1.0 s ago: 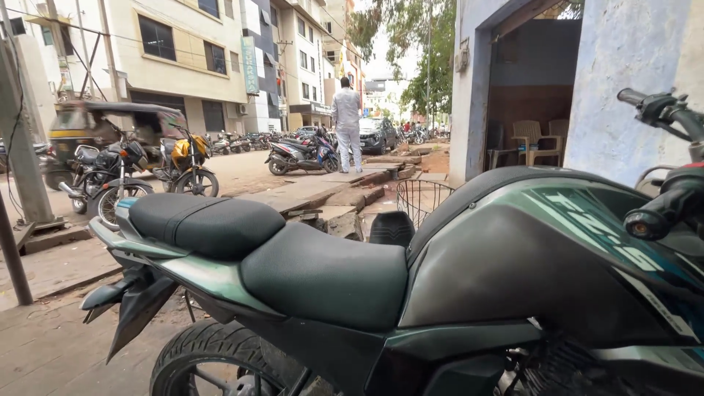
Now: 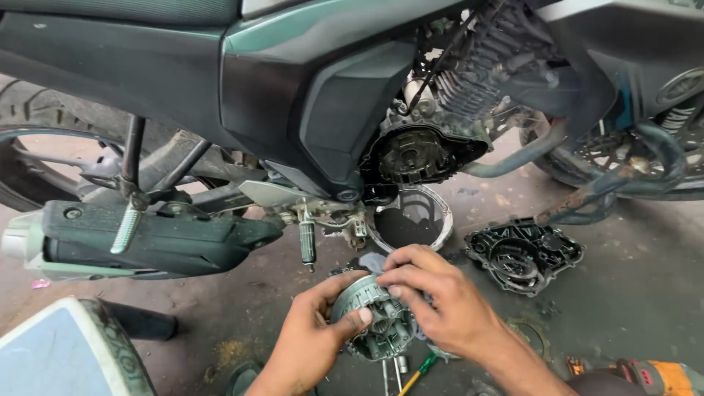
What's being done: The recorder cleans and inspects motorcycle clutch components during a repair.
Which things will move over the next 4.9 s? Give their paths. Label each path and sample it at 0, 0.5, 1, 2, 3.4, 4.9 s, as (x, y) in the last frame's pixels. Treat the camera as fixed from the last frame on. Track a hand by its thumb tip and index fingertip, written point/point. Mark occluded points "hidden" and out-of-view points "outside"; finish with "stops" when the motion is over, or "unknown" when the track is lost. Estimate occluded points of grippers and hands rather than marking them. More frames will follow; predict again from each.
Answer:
silver clutch hub with splined centre and four posts: (375, 317) (344, 272) (341, 275) (335, 275) (345, 272) (347, 275)
grey cleaning rag: (377, 265) (386, 339) (417, 348) (428, 299) (415, 340) (377, 323)
left hand: (369, 313)/(366, 279) (318, 269)/(311, 243) (305, 265)/(309, 251) (302, 262)/(303, 252) (312, 259)/(307, 242) (321, 270)/(311, 257)
right hand: (397, 289)/(387, 278) (398, 314)/(386, 300) (401, 326)/(393, 279) (389, 335)/(375, 303) (390, 336)/(378, 307) (393, 289)/(392, 274)

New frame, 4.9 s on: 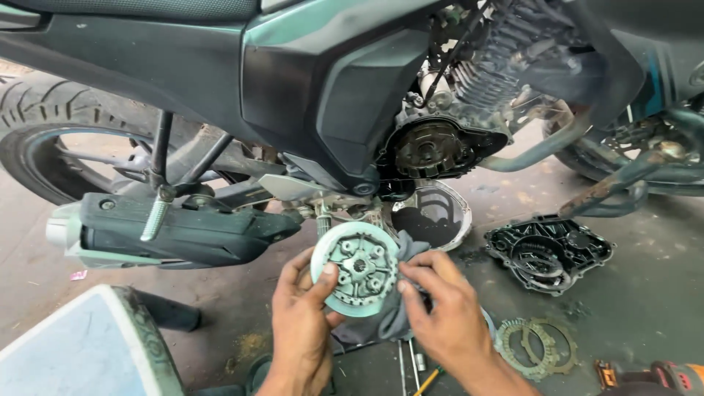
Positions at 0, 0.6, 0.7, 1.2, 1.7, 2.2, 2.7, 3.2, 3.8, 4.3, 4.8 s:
silver clutch hub with splined centre and four posts: (356, 268) (345, 254) (355, 252) (381, 301) (395, 287) (405, 347) (382, 327) (356, 293) (373, 300) (378, 302) (379, 301)
grey cleaning rag: (386, 317) (362, 318) (353, 299) (452, 329) (393, 359) (416, 266) (425, 282) (417, 366) (436, 357) (434, 347) (435, 349)
left hand: (331, 262)/(321, 250) (318, 259)/(308, 256) (326, 260)/(316, 254) (357, 273)/(354, 255) (368, 283)/(369, 263) (402, 363)/(401, 307) (373, 348)/(370, 283) (345, 317)/(338, 256) (362, 327)/(358, 260) (370, 331)/(361, 264) (373, 332)/(362, 261)
right hand: (403, 283)/(402, 268) (364, 308)/(363, 290) (354, 320)/(349, 302) (455, 275)/(441, 273) (438, 282)/(421, 279) (444, 284)/(442, 265) (448, 317)/(421, 303) (437, 309)/(430, 303) (427, 300)/(422, 297) (431, 301)/(431, 294) (429, 300)/(430, 291)

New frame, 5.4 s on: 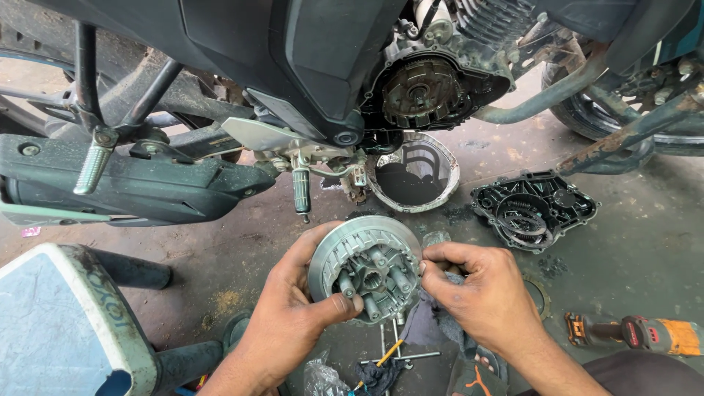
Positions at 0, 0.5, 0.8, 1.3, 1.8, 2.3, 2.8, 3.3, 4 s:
silver clutch hub with splined centre and four posts: (367, 272) (353, 261) (355, 268) (348, 260) (400, 278) (342, 211) (339, 202) (343, 207) (341, 211)
grey cleaning rag: (435, 324) (470, 299) (450, 274) (421, 237) (395, 204) (329, 288) stops
left hand: (358, 303)/(349, 225) (339, 291)/(334, 219) (339, 293)/(335, 225) (329, 277)/(328, 226) (368, 274)/(389, 228) (317, 212)/(328, 168) (317, 208)/(321, 156) (325, 213)/(328, 161) (326, 218)/(328, 167)
right hand: (426, 271)/(424, 259) (474, 227)/(467, 221) (403, 306)/(388, 284) (355, 384)/(354, 374) (412, 244)/(391, 232) (465, 288)/(464, 292) (468, 302)/(469, 303) stops

